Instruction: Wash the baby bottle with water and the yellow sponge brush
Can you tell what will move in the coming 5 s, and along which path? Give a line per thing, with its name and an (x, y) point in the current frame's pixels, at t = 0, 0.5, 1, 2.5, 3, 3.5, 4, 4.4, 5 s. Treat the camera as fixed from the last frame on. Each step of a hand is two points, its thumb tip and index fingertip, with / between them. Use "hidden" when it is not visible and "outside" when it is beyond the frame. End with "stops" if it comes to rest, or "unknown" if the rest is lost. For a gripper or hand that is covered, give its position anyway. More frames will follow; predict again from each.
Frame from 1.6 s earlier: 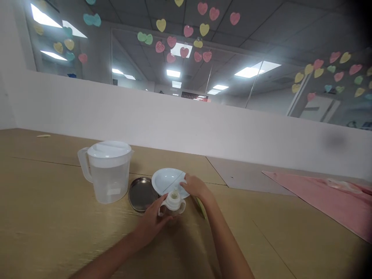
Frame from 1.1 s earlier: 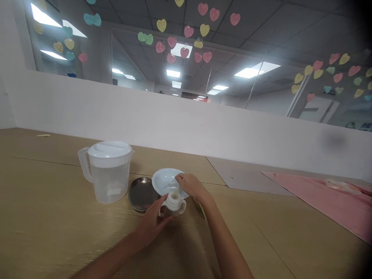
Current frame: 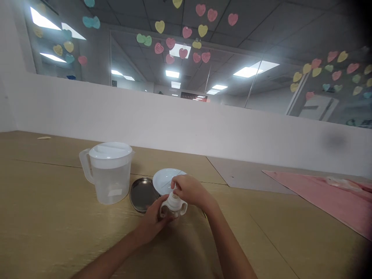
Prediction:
white bottle collar ring: (174, 198) (181, 182) (187, 170) (174, 186) (182, 173) (167, 177) (175, 172) (182, 174) (172, 177)
clear silicone nipple: (175, 192) (183, 178) (189, 167) (177, 182) (185, 170) hidden hidden hidden hidden
bottle straw with weighted tip: hidden (176, 192) (183, 181) hidden hidden hidden hidden hidden hidden
left hand: (174, 216)/(171, 196) (173, 216)/(170, 195) (172, 215)/(171, 196) (165, 198)/(173, 193) (166, 199)/(173, 192) (167, 200)/(173, 192) (167, 200)/(172, 188) (167, 200)/(173, 188) (160, 200)/(161, 187)
right hand: (178, 190)/(174, 191) (189, 177)/(181, 172) (191, 165)/(188, 163) (177, 171)/(179, 182) (191, 170)/(188, 169) (174, 177)/(170, 179) (178, 178)/(175, 175) (186, 178)/(181, 176) (172, 176)/(175, 177)

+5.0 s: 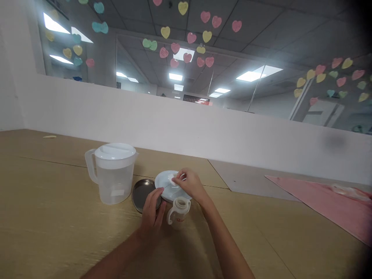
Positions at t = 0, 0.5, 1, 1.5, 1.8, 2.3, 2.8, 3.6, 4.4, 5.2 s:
white bottle collar ring: (174, 180) (160, 194) (162, 194) (162, 195) (161, 197) (161, 197) (160, 197) (164, 198) (162, 193) (184, 188)
left hand: (162, 202)/(163, 189) (161, 199)/(157, 185) (164, 200)/(160, 186) (166, 203)/(162, 188) (165, 202)/(162, 188) (165, 203)/(163, 188) (164, 202)/(160, 186) (163, 203)/(160, 187) (161, 199)/(159, 185) (134, 177)/(107, 170)
right hand: (174, 178)/(177, 180) (162, 196)/(166, 191) (167, 192)/(168, 185) (168, 194)/(164, 187) (168, 193)/(163, 189) (167, 192)/(162, 191) (165, 192)/(161, 192) (169, 194)/(165, 190) (163, 187)/(163, 187) (187, 193)/(184, 184)

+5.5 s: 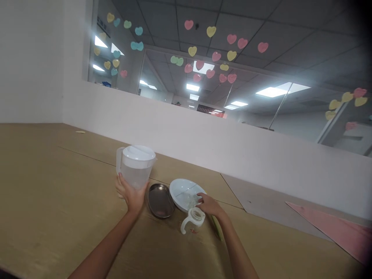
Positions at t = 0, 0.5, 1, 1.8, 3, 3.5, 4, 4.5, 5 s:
translucent pitcher with white lid: (137, 170) (149, 167) (154, 175) (159, 180) (152, 168) (144, 169) (140, 172) stops
yellow sponge brush: (217, 226) (217, 226) (217, 226) (217, 226) (217, 226) (217, 226) (228, 205) (236, 199) (235, 198)
left hand: (147, 179)/(119, 172) (152, 182)/(132, 168) (154, 187)/(146, 172) (157, 191)/(156, 177) (156, 185)/(136, 169) (151, 183)/(128, 171) (150, 183)/(122, 172) (195, 191)/(194, 192) (191, 192)/(190, 195)
right hand: (197, 206)/(196, 194) (215, 209)/(216, 208) (212, 217)/(212, 213) (209, 219)/(210, 220) (209, 219)/(210, 220) (209, 219)/(210, 220) (217, 214)/(214, 217) (221, 209)/(216, 211) (219, 208)/(214, 209)

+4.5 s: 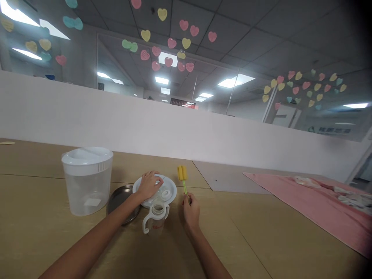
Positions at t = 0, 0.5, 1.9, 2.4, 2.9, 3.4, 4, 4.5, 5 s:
clear bottle cap: (150, 192) (150, 192) (150, 192) (150, 192) (150, 192) (148, 191) (149, 163) (155, 167) (152, 166)
bottle straw with weighted tip: hidden hidden (151, 176) (127, 189) (120, 194) (113, 199) stops
yellow sponge brush: (184, 181) (181, 180) (163, 186) (167, 180) (164, 182) (164, 184) stops
left hand: (160, 182)/(161, 184) (158, 185)/(158, 188) (155, 177)/(151, 180) (132, 180)/(131, 187) unknown
right hand: (186, 193)/(183, 196) (183, 193)/(180, 194) (175, 200)/(173, 194) (179, 197)/(177, 193) (177, 198)/(175, 194) (177, 199)/(175, 195) stops

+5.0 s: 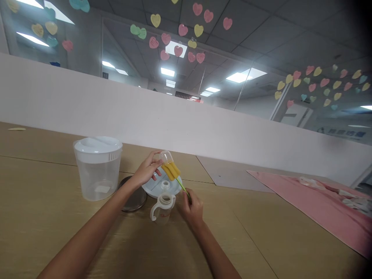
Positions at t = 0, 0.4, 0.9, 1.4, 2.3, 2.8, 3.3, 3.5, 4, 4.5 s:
clear bottle cap: (166, 158) (171, 166) (165, 172) (154, 164) (133, 191) stops
clear silicone nipple: hidden hidden hidden hidden hidden hidden (163, 165) (163, 166) (136, 194) (134, 198)
left hand: (164, 159)/(162, 153) (169, 168)/(167, 161) (165, 166)/(163, 165) (154, 162)/(157, 156) (140, 185)/(143, 176) unknown

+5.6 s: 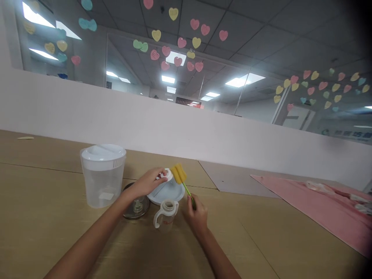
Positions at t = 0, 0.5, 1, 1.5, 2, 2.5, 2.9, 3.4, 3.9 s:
baby bottle with white handles: (167, 215) (167, 215) (167, 215) (167, 215) (167, 215) (166, 217) (167, 217) (167, 217) (177, 205)
white bottle collar ring: (167, 175) (160, 174) (147, 191) (136, 206) (135, 205) (135, 205) (135, 205) (135, 205) hidden
yellow sponge brush: (183, 183) (174, 190) (182, 183) (179, 185) (181, 184) (181, 184) (180, 184) (180, 184) (190, 179)
right hand: (189, 197)/(187, 196) (184, 203)/(182, 201) (188, 198)/(187, 197) (187, 199)/(186, 198) (188, 198)/(187, 197) (189, 198)/(187, 197) (188, 199)/(187, 198) (188, 198)/(187, 198) (194, 194)/(192, 194)

